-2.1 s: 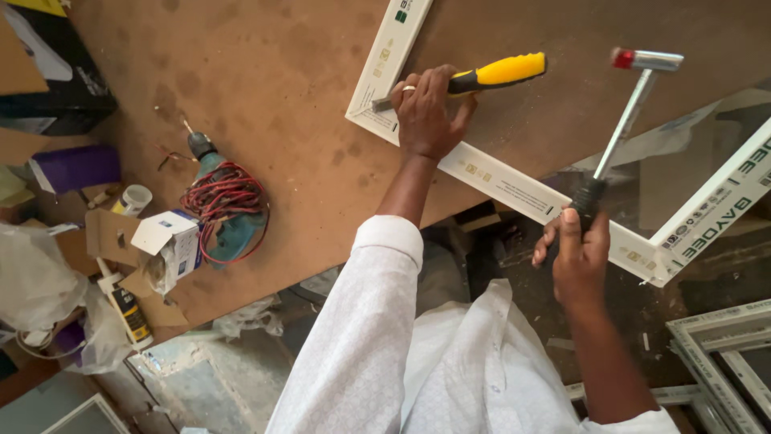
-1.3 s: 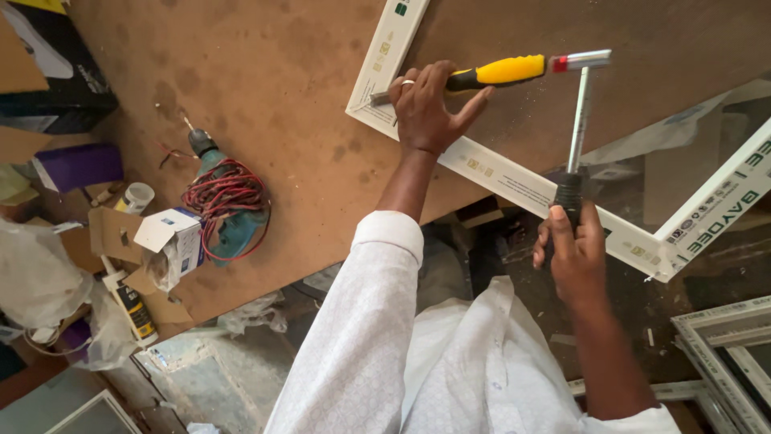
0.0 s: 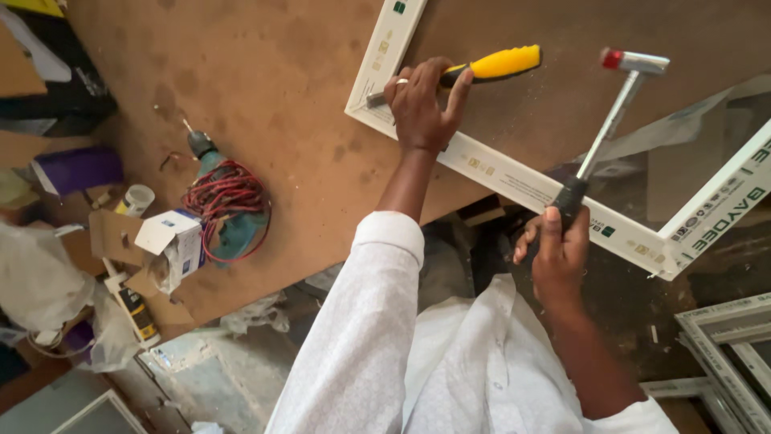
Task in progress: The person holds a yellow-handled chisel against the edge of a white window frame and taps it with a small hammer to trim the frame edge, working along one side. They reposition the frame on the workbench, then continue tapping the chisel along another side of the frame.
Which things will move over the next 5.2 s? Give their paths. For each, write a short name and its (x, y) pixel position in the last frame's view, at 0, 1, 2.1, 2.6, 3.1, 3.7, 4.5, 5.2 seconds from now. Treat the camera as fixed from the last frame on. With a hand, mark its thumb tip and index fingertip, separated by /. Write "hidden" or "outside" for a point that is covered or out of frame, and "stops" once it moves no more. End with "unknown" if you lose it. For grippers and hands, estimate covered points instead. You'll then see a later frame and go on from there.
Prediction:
yellow-handled chisel: (458, 75) (456, 75) (448, 80) (447, 79) (449, 82) (479, 86) (290, 47) (246, 94)
small hammer with black grip: (593, 154) (557, 154) (549, 150) (549, 147) (545, 155) (640, 126) (668, 324) (328, 152)
left hand: (468, 75)/(449, 69) (441, 65)/(440, 65) (433, 65)/(432, 73) (433, 63)/(432, 78) (434, 63)/(431, 79) (511, 90)/(484, 66) (327, 49)/(311, 64) (350, 134)/(334, 115)
right hand: (544, 208)/(545, 210) (544, 203)/(542, 208) (533, 203)/(535, 206) (536, 200)/(538, 204) (528, 211)/(535, 212) (577, 172)/(599, 160) (611, 346)/(636, 357) (569, 209)/(629, 190)

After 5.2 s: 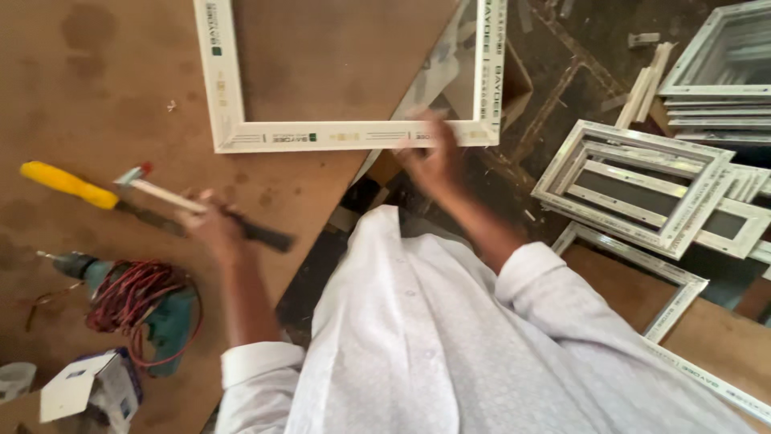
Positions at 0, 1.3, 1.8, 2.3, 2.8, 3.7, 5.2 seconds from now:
small hammer with black grip: (202, 210) (142, 202) stops
white window frame with mesh: (355, 42) outside outside (173, 1) outside (309, 1) outside
left hand: (213, 188)/(187, 182) (319, 158)/(295, 127) (381, 174)/(364, 169) (394, 252)/(385, 239) (424, 227)/(398, 208) (439, 212)/(421, 191) (301, 190)/(287, 192)
right hand: (403, 142)/(425, 110) outside unknown

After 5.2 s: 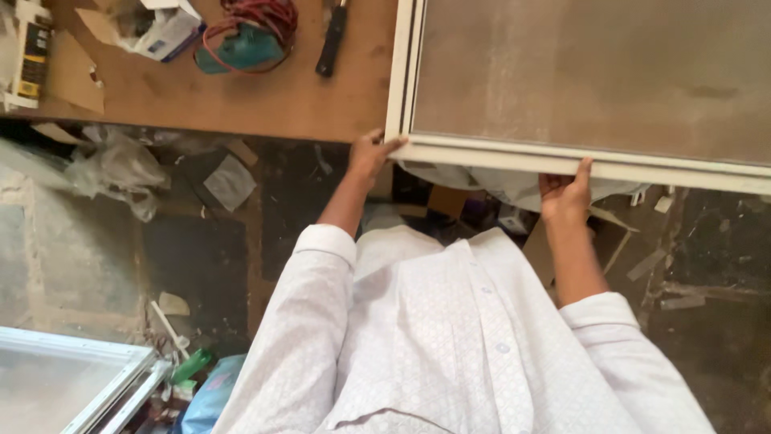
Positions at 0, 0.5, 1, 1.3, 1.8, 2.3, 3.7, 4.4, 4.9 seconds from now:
yellow-handled chisel: (326, 10) (326, 10) (326, 10) (326, 10) (326, 10) (326, 10) (326, 10) outside outside
small hammer with black grip: (337, 17) (337, 17) (359, 28) (399, 80) (491, 174) (563, 174) (712, 186) (669, 185) (501, 224)
white window frame with mesh: (596, 60) (549, 64) (530, 81) (530, 81) (545, 4) outside (629, 57) (570, 40) (570, 40)
left hand: (411, 131)/(402, 124) (387, 95)/(381, 90) (377, 70)/(363, 49) (404, 138)/(403, 115) (429, 106)/(427, 54) (407, 126)/(406, 83) (381, 92)/(385, 92) outside outside
right hand: (596, 143)/(571, 139) (544, 165)/(521, 170) (441, 175)/(432, 176) (401, 136)/(410, 122) (465, 191)/(474, 198) (527, 185)/(541, 192) (709, 146)/(689, 139) (655, 169)/(643, 171) (484, 246)/(492, 245)

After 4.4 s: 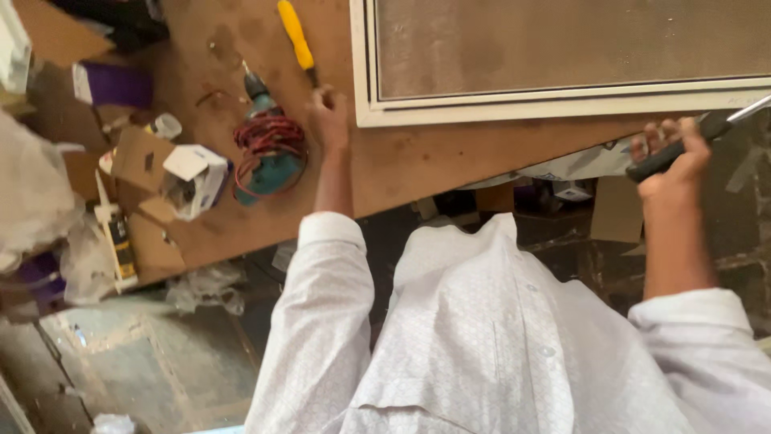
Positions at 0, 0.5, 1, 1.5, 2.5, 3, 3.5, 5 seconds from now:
yellow-handled chisel: (308, 66) (313, 50) (399, 50) (449, 72) (448, 63) (440, 69) (435, 60) (431, 60)
small hammer with black grip: (720, 123) (555, 229) (534, 157) (539, 79) (555, 70) (554, 69) (554, 67) (542, 78)
left hand: (341, 76)/(328, 72) (325, 32)/outside (406, 27)/outside (467, 63)/(462, 28) (462, 68)/(451, 40) (449, 67)/(453, 36) (447, 63)/(434, 35) (441, 61)/(425, 47)
right hand: (697, 106)/(684, 110) (544, 248)/(552, 241) (528, 189)/(534, 178) (536, 113)/(541, 101) (547, 105)/(547, 97) (546, 104)/(545, 96) (547, 104)/(544, 96) (536, 108)/(535, 103)

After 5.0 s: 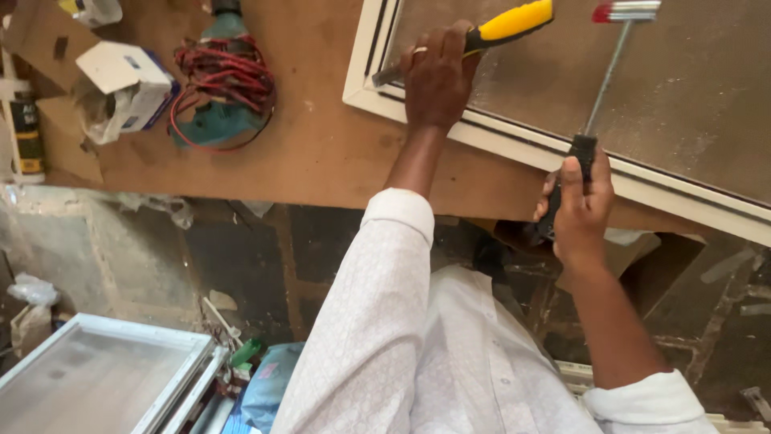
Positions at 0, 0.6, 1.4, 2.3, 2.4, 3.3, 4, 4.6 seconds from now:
yellow-handled chisel: (470, 41) (470, 43) (470, 44) (465, 50) (464, 47) (463, 51) (462, 51) (456, 51)
small hammer with black grip: (592, 125) (594, 122) (565, 128) (581, 125) (585, 129) (568, 123) (589, 122) (591, 123)
left hand: (481, 47)/(468, 21) (477, 48)/(466, 22) (500, 60)/(471, 27) (497, 60)/(479, 28) (496, 60)/(477, 27) stops
right hand: (567, 158)/(569, 147) (572, 145)/(566, 145) (558, 154)/(551, 148) (575, 145)/(569, 147) (577, 151)/(569, 148) (566, 147)/(562, 145) (567, 142)/(561, 142) (576, 151)/(573, 134)

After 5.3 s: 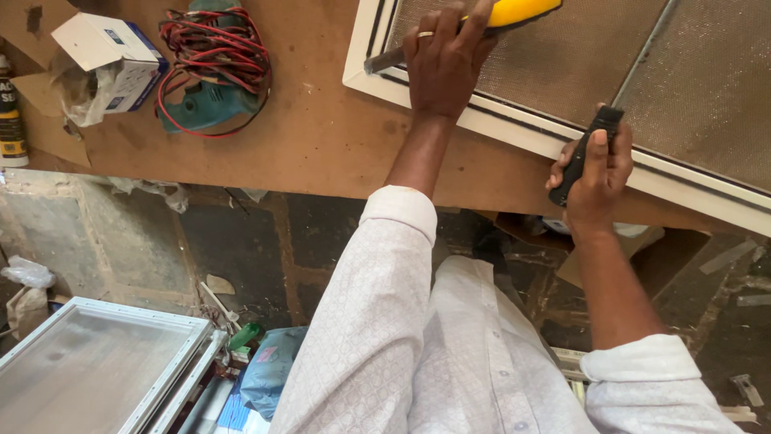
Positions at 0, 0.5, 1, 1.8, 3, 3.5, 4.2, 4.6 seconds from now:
yellow-handled chisel: (470, 27) (465, 28) (464, 29) (463, 34) (460, 33) (458, 35) stops
small hammer with black grip: (616, 104) (630, 105) (605, 106) (575, 113) (609, 106) (607, 110) (584, 115) (560, 117)
left hand: (492, 38)/outside (492, 33)/outside (505, 39)/(474, 4) (504, 42)/(476, 4) (498, 42)/(470, 13) (499, 45)/(470, 18) (496, 46)/(463, 18) (492, 42)/(461, 13)
right hand: (600, 130)/(594, 114) (609, 134)/(601, 113) (582, 134)/(576, 132) (567, 139)/(559, 134) (585, 132)/(573, 127) (583, 137)/(575, 132) (579, 140)/(558, 130) (558, 143)/(543, 134)

